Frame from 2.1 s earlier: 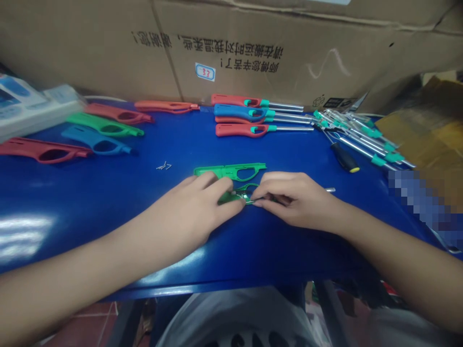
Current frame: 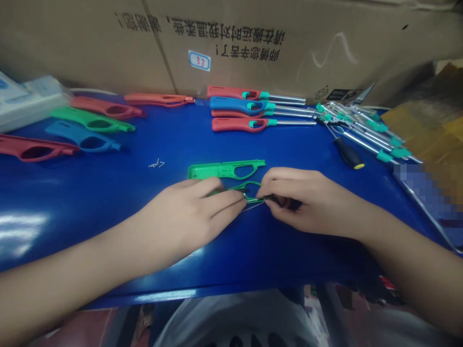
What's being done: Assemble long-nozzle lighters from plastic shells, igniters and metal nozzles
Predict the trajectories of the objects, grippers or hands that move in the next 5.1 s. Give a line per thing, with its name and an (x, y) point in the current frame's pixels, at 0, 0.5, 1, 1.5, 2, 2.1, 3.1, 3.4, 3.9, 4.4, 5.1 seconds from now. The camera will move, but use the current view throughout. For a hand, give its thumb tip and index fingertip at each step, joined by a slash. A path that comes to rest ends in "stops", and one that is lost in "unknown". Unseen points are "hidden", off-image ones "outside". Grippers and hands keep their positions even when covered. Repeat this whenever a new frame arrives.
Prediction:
metal nozzle with teal collar and thin tube: (288, 198) (292, 195) (293, 194) (286, 194) (288, 182) (288, 181) (286, 175) (287, 175) (289, 175) (291, 178) (293, 186)
left hand: (221, 213)/(246, 202) (224, 215)/(246, 202) (225, 215)/(247, 203) (224, 215)/(246, 202) (218, 222)/(242, 205) (215, 224)/(242, 206) (222, 219)/(240, 206) (220, 221)/(239, 207) (225, 221)/(241, 211) (224, 228)/(240, 216) (218, 224)/(247, 210)
right hand: (272, 201)/(259, 205) (269, 203)/(259, 201) (268, 204)/(260, 200) (270, 201)/(267, 205) (273, 197)/(265, 203) (271, 197)/(264, 204) (265, 197)/(256, 198) (261, 202)/(255, 198) (261, 191)/(257, 196) (268, 193)/(261, 200) (263, 203)/(263, 204)

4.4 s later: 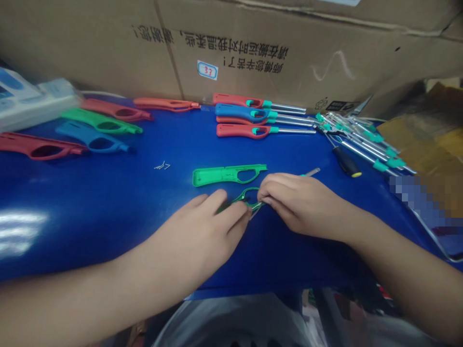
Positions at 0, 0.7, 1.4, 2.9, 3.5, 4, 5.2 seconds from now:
metal nozzle with teal collar and thin tube: (292, 184) (294, 192) (294, 191) (294, 192) stops
left hand: (227, 231)/(242, 220) (221, 227)/(249, 214) (224, 223)/(247, 213) (223, 225)/(248, 212) (223, 224)/(246, 212) (221, 226)/(246, 213) (218, 228)/(249, 212)
right hand: (269, 198)/(263, 204) (264, 207)/(264, 209) (265, 202)/(261, 203) (266, 203)/(261, 205) (268, 204)/(263, 206) (264, 210)/(259, 210) (270, 204)/(263, 210)

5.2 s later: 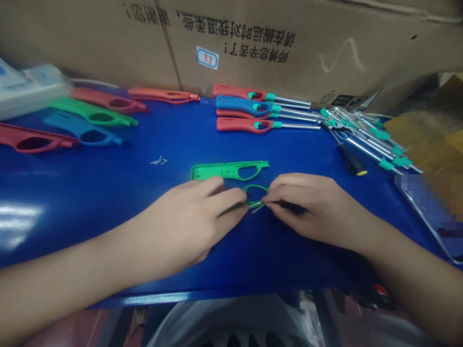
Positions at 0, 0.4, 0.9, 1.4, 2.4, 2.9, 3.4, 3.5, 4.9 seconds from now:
metal nozzle with teal collar and thin tube: (296, 193) (296, 190) (296, 189) (296, 188) (300, 195) (302, 196) (302, 197) (303, 197) (306, 196)
left hand: (217, 226)/(249, 210) (217, 225)/(245, 210) (217, 225)/(248, 210) (218, 226)/(250, 210) (221, 231)/(252, 213) (219, 230)/(253, 213) (219, 230)/(253, 212) (218, 231)/(252, 212) (237, 223)/(269, 210)

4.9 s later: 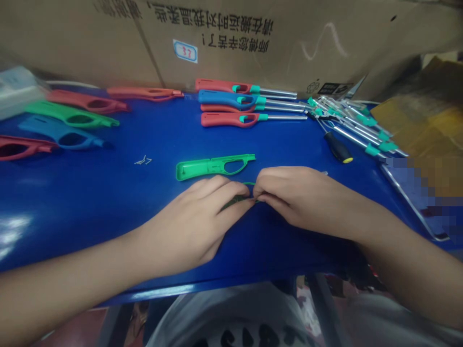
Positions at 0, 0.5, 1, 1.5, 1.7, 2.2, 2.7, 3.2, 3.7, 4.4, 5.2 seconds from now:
green lighter shell half with igniter: (233, 199) (234, 199) (235, 201) (237, 204) (237, 205) (238, 206) (237, 208) stops
metal nozzle with teal collar and thin tube: (291, 186) (285, 191) (288, 195) (290, 195) (290, 195) (290, 198) (292, 199) (292, 199) (292, 204) stops
left hand: (224, 217)/(255, 203) (216, 215)/(251, 200) (219, 220)/(251, 205) (219, 222)/(253, 207) (219, 222)/(254, 209) (227, 223)/(253, 212) (229, 229)/(248, 219) (222, 223)/(252, 213) (217, 226)/(255, 215) stops
right hand: (265, 196)/(259, 203) (263, 191)/(260, 199) (264, 192)/(259, 203) (267, 198)/(267, 210) (269, 199)/(268, 213) (270, 200)/(268, 216) (269, 203)/(266, 217) (270, 202)/(266, 217) (267, 205)/(268, 220) (267, 206)/(265, 220) (270, 206)/(268, 220)

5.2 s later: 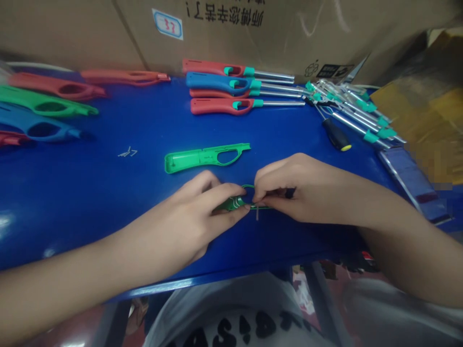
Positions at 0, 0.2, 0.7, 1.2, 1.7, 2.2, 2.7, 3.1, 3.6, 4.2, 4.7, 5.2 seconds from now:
green lighter shell half with igniter: (231, 202) (232, 202) (231, 200) (226, 195) (224, 186) (219, 190) (222, 186) (221, 186) (221, 188) (222, 188) (225, 185) (226, 186)
metal nozzle with teal collar and thin tube: (288, 194) (288, 194) (293, 190) (292, 185) (299, 179) (299, 179) (299, 179) (299, 179) (299, 179) (299, 179) (299, 179) (282, 185)
small teal plastic trigger: hidden hidden hidden hidden hidden hidden hidden hidden hidden (317, 77) (268, 148) (269, 144)
left hand: (213, 219)/(252, 209) (211, 219)/(251, 209) (209, 220)/(245, 205) (213, 212)/(241, 202) (223, 205)/(237, 190) (214, 202)/(218, 175) (205, 196)/(215, 185) (210, 198)/(220, 181) (209, 199)/(229, 190) (214, 201)/(236, 179) (214, 198)/(240, 185) (218, 197)/(237, 179)
right hand: (266, 197)/(263, 212) (266, 198)/(264, 213) (270, 191)/(264, 196) (271, 189)/(261, 192) (277, 146)/(265, 144) (325, 120)/(320, 114) (337, 108)/(332, 98) (321, 104)/(306, 99) (320, 105)/(307, 107) (308, 94)/(312, 88) (270, 159)/(268, 145) (248, 193)/(246, 189)

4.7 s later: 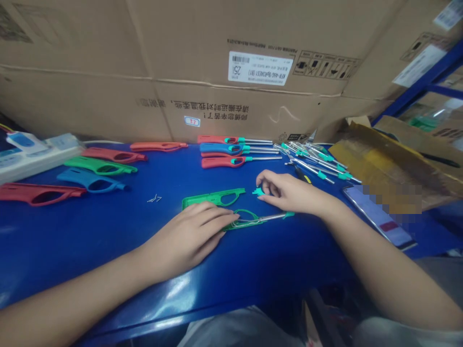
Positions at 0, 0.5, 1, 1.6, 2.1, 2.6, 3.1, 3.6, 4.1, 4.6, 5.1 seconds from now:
metal nozzle with teal collar and thin tube: (282, 215) (271, 220) (275, 216) (277, 216) (277, 216) hidden hidden hidden hidden hidden hidden
small teal plastic trigger: (258, 192) (258, 191) (258, 191) (260, 192) (244, 217) (242, 217) (241, 221) (239, 223) stops
right hand: (261, 200)/(259, 189) (246, 227)/(244, 224) (250, 231)/(244, 228) (269, 195)/(271, 194) (255, 220)/(258, 224) (252, 219)/(258, 226) (250, 224)/(257, 228) (248, 227)/(254, 232) (250, 233)/(256, 236) (256, 230)/(255, 236) (256, 224)/(249, 228)

